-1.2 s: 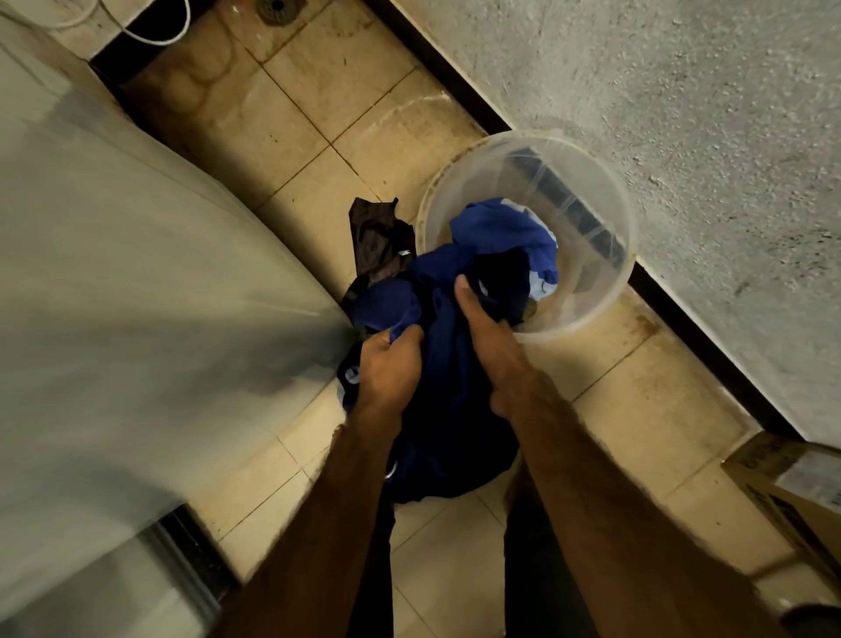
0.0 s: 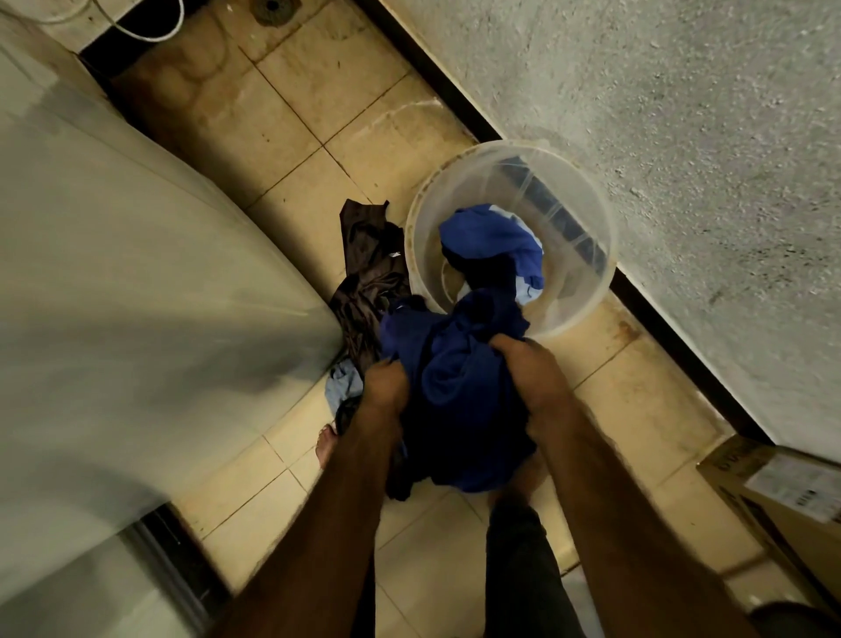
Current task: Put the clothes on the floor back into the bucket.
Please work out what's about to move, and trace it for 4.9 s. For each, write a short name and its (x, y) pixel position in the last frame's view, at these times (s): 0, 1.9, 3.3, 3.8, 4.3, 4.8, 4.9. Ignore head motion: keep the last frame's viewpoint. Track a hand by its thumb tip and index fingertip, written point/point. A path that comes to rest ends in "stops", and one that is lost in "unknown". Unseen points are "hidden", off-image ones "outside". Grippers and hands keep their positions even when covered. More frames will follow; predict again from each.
navy blue curtain: (457, 388) (548, 249) (541, 248) (545, 248) (544, 242) (534, 245) (530, 236)
left hand: (407, 361)/(414, 356) (518, 239)/(506, 263) (518, 275)/(512, 291) (484, 239)/(481, 276) (522, 256)/(543, 271) (463, 302)/(467, 306) (458, 330)/(462, 335)
right hand: (480, 339)/(479, 340) (534, 246)/(527, 255) (535, 263)/(531, 278) (529, 253)/(522, 247) (570, 336)/(580, 335) (505, 331)/(515, 347) (504, 303)/(518, 317)

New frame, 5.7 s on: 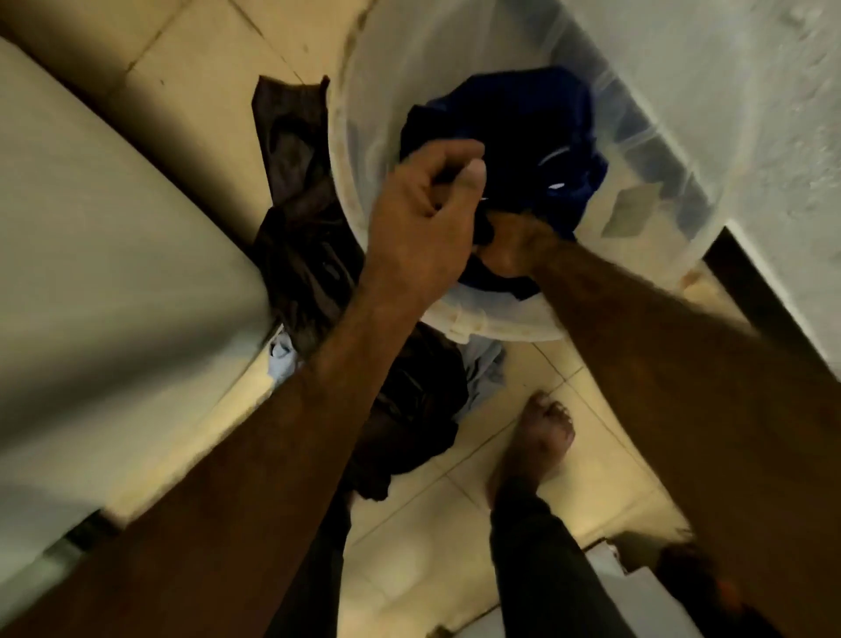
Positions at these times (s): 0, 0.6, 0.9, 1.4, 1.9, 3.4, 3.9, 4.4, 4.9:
dark brown curtain: (322, 283) (336, 307) (329, 322) (145, 489) hidden (606, 489) (705, 247) (503, 161) (560, 91)
left hand: (466, 157)/(473, 146) (409, 406)/(410, 385) (381, 423)/(384, 428) (194, 596)/(242, 561) unknown
right hand: (463, 247)/(480, 226) (456, 267)/(468, 246) (465, 348)/(469, 328) (431, 401)/(404, 398) (370, 489)/(433, 404) (665, 301)/(672, 288) outside/(717, 169) (628, 282)/(626, 280) (463, 416)/(489, 366)

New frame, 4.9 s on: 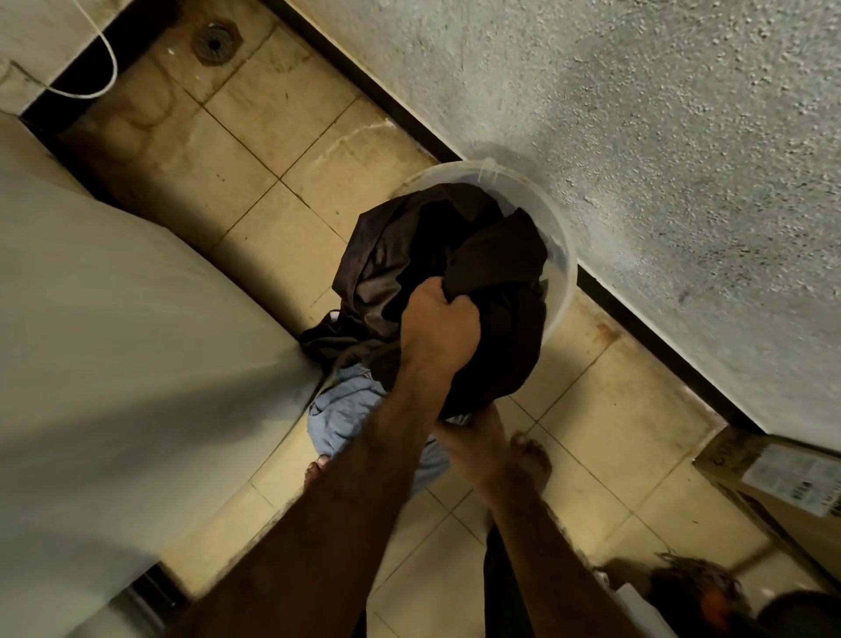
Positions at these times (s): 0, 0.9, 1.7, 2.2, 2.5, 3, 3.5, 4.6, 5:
dark brown curtain: (440, 270) (440, 290) (454, 312) (450, 311) (450, 301) (454, 292) (451, 279) (451, 265) (454, 258)
left hand: (458, 296)/(460, 304) (437, 329)/(425, 364) (486, 355)/(458, 357) unknown
right hand: (433, 403)/(447, 380) (503, 296)/(485, 316) (493, 289)/(490, 309) (482, 312)/(488, 316) (439, 359)/(458, 347) (462, 353)/(468, 340) (449, 303)/(480, 300) (476, 341)/(494, 310) (432, 375)/(446, 309)

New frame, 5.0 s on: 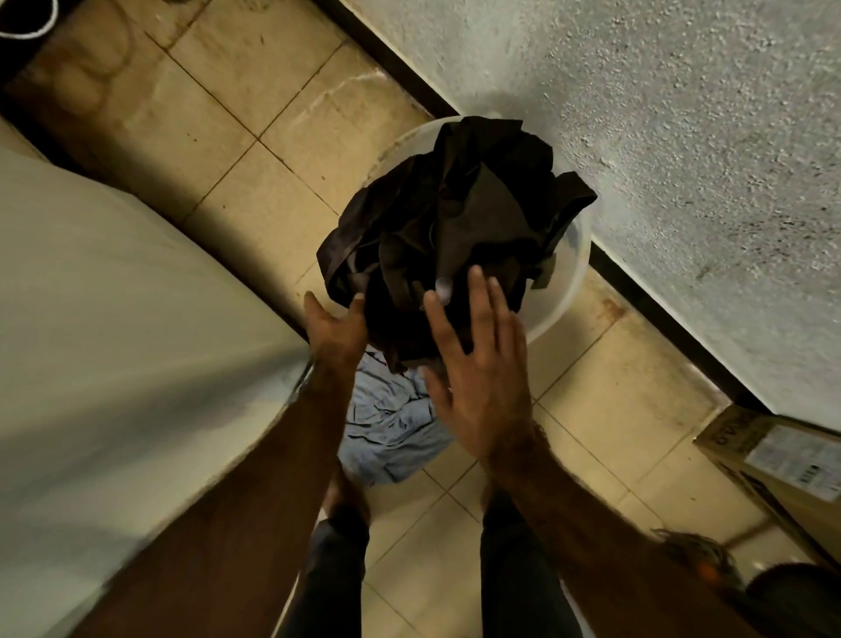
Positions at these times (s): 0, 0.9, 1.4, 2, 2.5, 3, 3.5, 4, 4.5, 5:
dark brown curtain: (453, 230) (460, 248) (464, 251) (468, 237) (465, 256) (464, 260) (475, 225) (466, 226) stops
left hand: (367, 296)/(323, 297) (394, 301)/(385, 321) (446, 338)/(433, 324) (481, 302)/(484, 297) (415, 367)/(389, 352) (440, 399)/(441, 407) (438, 312)/(405, 284) (447, 345)/(454, 289) (460, 380)/(460, 336) (465, 356)/(462, 324)
right hand: (428, 364)/(445, 291) (416, 400)/(460, 319) (442, 380)/(484, 309) (460, 354)/(507, 346) (512, 369)/(518, 362) (472, 383)/(469, 378) (498, 279)/(551, 245) (497, 296)/(535, 256) (473, 327)/(476, 301) (472, 349)/(474, 342)

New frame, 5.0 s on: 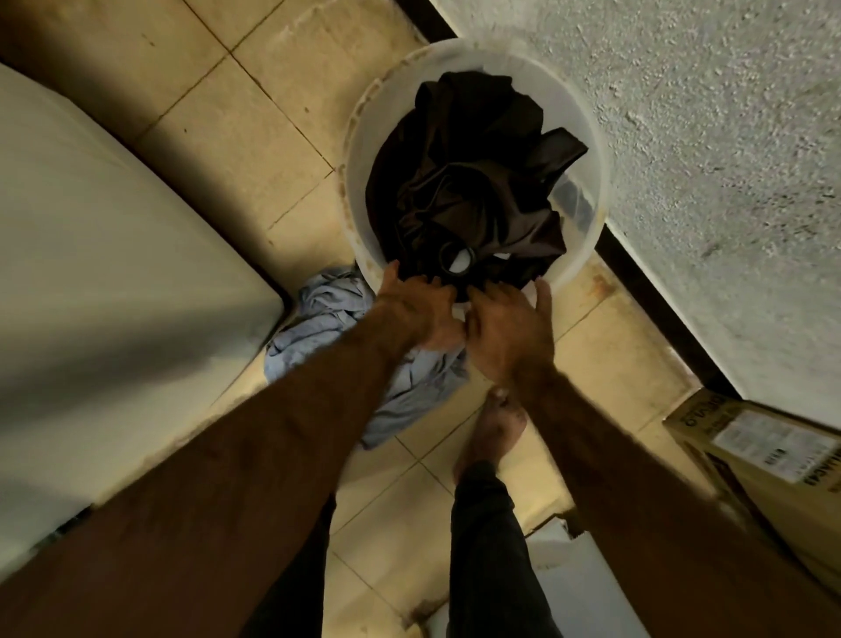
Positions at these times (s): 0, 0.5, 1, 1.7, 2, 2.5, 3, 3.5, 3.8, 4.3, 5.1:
light grey-blue sheet: (361, 342) (361, 342) (373, 360) (398, 376) (363, 394) (382, 410) (371, 415) (325, 415) (339, 412) (360, 458) (391, 438)
left hand: (462, 319)/(459, 285) (374, 365)/(370, 356) (398, 418)/(396, 382) (406, 387)/(404, 401) (411, 323)/(409, 334) (359, 277)/(382, 299) (334, 344)/(343, 347) (300, 359)/(297, 374) (330, 394)/(337, 391) (380, 398)/(367, 409) (374, 384)/(371, 408)
right hand: (471, 311)/(471, 306) (462, 321)/(468, 324) (437, 443)/(440, 433) (392, 428)/(407, 378) (399, 364)/(433, 326) (386, 370)/(394, 361) (357, 411)/(351, 406) (332, 380)/(344, 378) (327, 418)/(367, 351) (344, 529)/(357, 517) (446, 399)/(454, 396)

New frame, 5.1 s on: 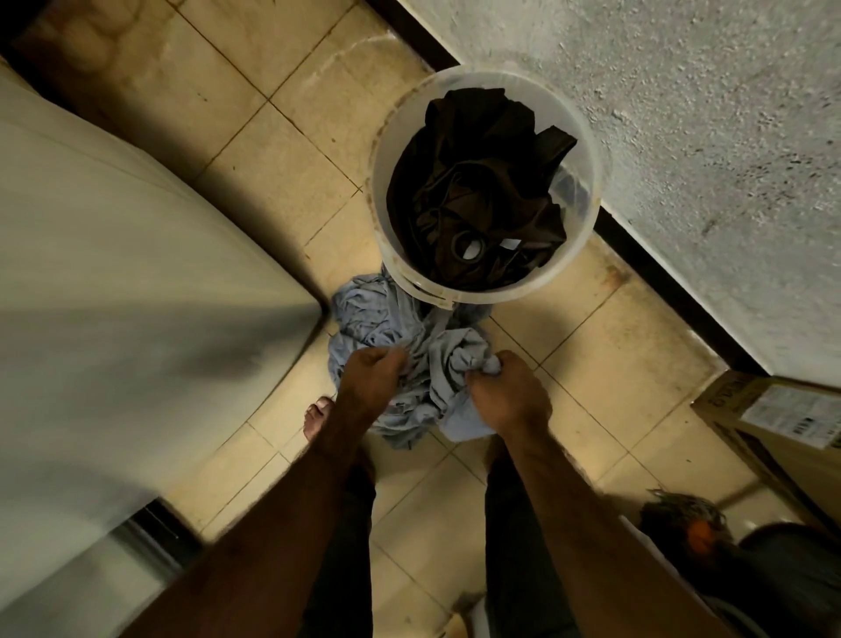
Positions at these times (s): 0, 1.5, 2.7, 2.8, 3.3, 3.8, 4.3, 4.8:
light grey-blue sheet: (418, 358) (413, 331) (466, 238) (477, 219) (481, 202) (497, 198) (507, 193) (502, 205)
left hand: (405, 357)/(403, 376) (366, 247)/(439, 266) (515, 184)/(500, 196) (514, 224)/(508, 239) (496, 218)/(497, 232) (497, 235)/(490, 254) (502, 195)/(490, 200) (501, 246)/(503, 250)
right hand: (466, 363)/(474, 364) (426, 280)/(418, 281) (501, 240)/(532, 224) (511, 211)/(542, 203) (492, 240)/(490, 244) (501, 200)/(512, 203) (468, 264)/(481, 253) (496, 190)/(515, 186)

